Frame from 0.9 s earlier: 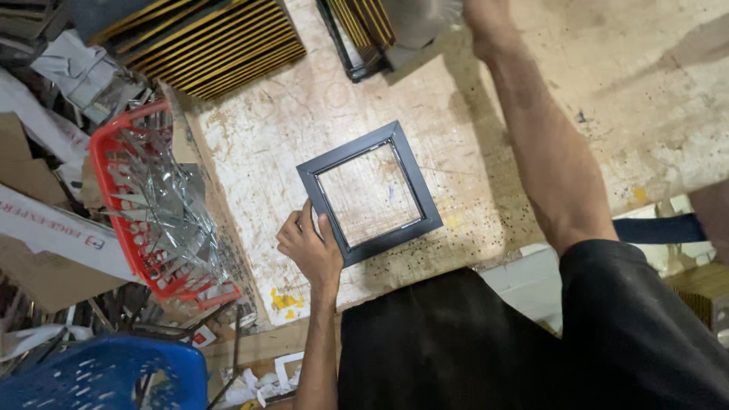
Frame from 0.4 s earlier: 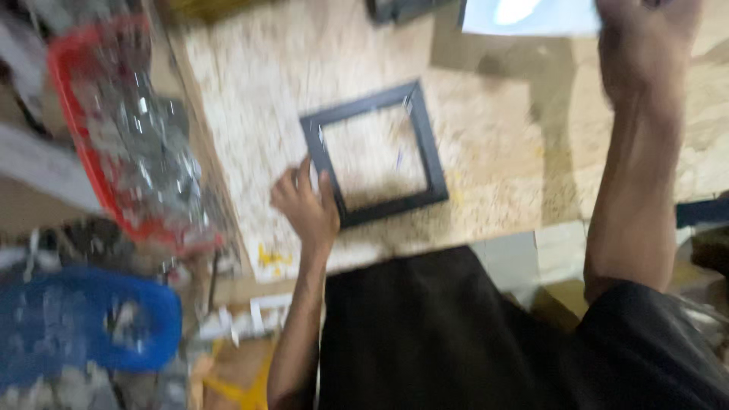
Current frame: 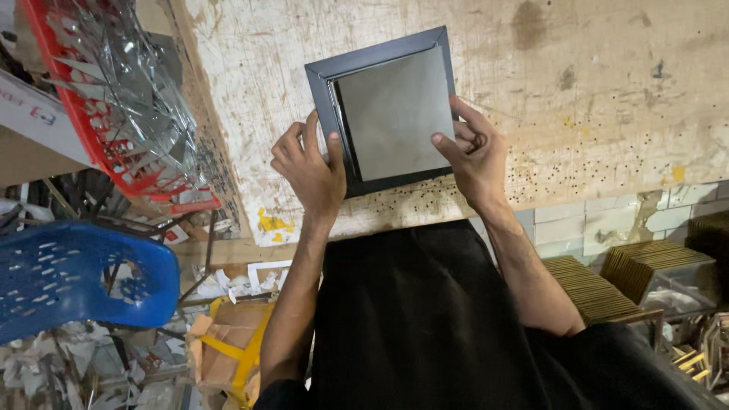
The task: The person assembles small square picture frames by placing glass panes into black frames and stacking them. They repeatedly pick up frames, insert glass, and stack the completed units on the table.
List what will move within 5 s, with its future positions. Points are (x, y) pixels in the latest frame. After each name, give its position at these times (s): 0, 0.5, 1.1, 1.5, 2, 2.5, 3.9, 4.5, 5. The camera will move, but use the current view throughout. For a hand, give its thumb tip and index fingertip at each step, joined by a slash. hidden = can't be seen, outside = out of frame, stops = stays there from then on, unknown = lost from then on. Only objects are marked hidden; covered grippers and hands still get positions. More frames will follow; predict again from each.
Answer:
black square picture frame: (383, 112) (381, 111) (375, 112) (377, 110) (375, 106) (380, 106) outside hidden hidden
square mirror glass pane: (395, 114) (392, 111) (378, 117) (380, 113) (378, 107) (383, 106) outside hidden hidden
stack of gold-edged black frames: outside outside outside outside outside outside outside (304, 48) (329, 116)
left hand: (336, 136)/(314, 113) (341, 135)/(313, 115) (343, 137)/(310, 118) (350, 137)/(311, 113) (355, 133)/(311, 109) (344, 144)/(306, 124) outside (301, 134)/(271, 88) (308, 170)/(305, 144)
right hand: (436, 140)/(452, 98) (432, 138)/(449, 96) (420, 141)/(422, 110) (420, 136)/(425, 104) (419, 130)/(424, 95) (430, 124)/(454, 77) outside (400, 121)/(392, 98) (414, 127)/(391, 85)

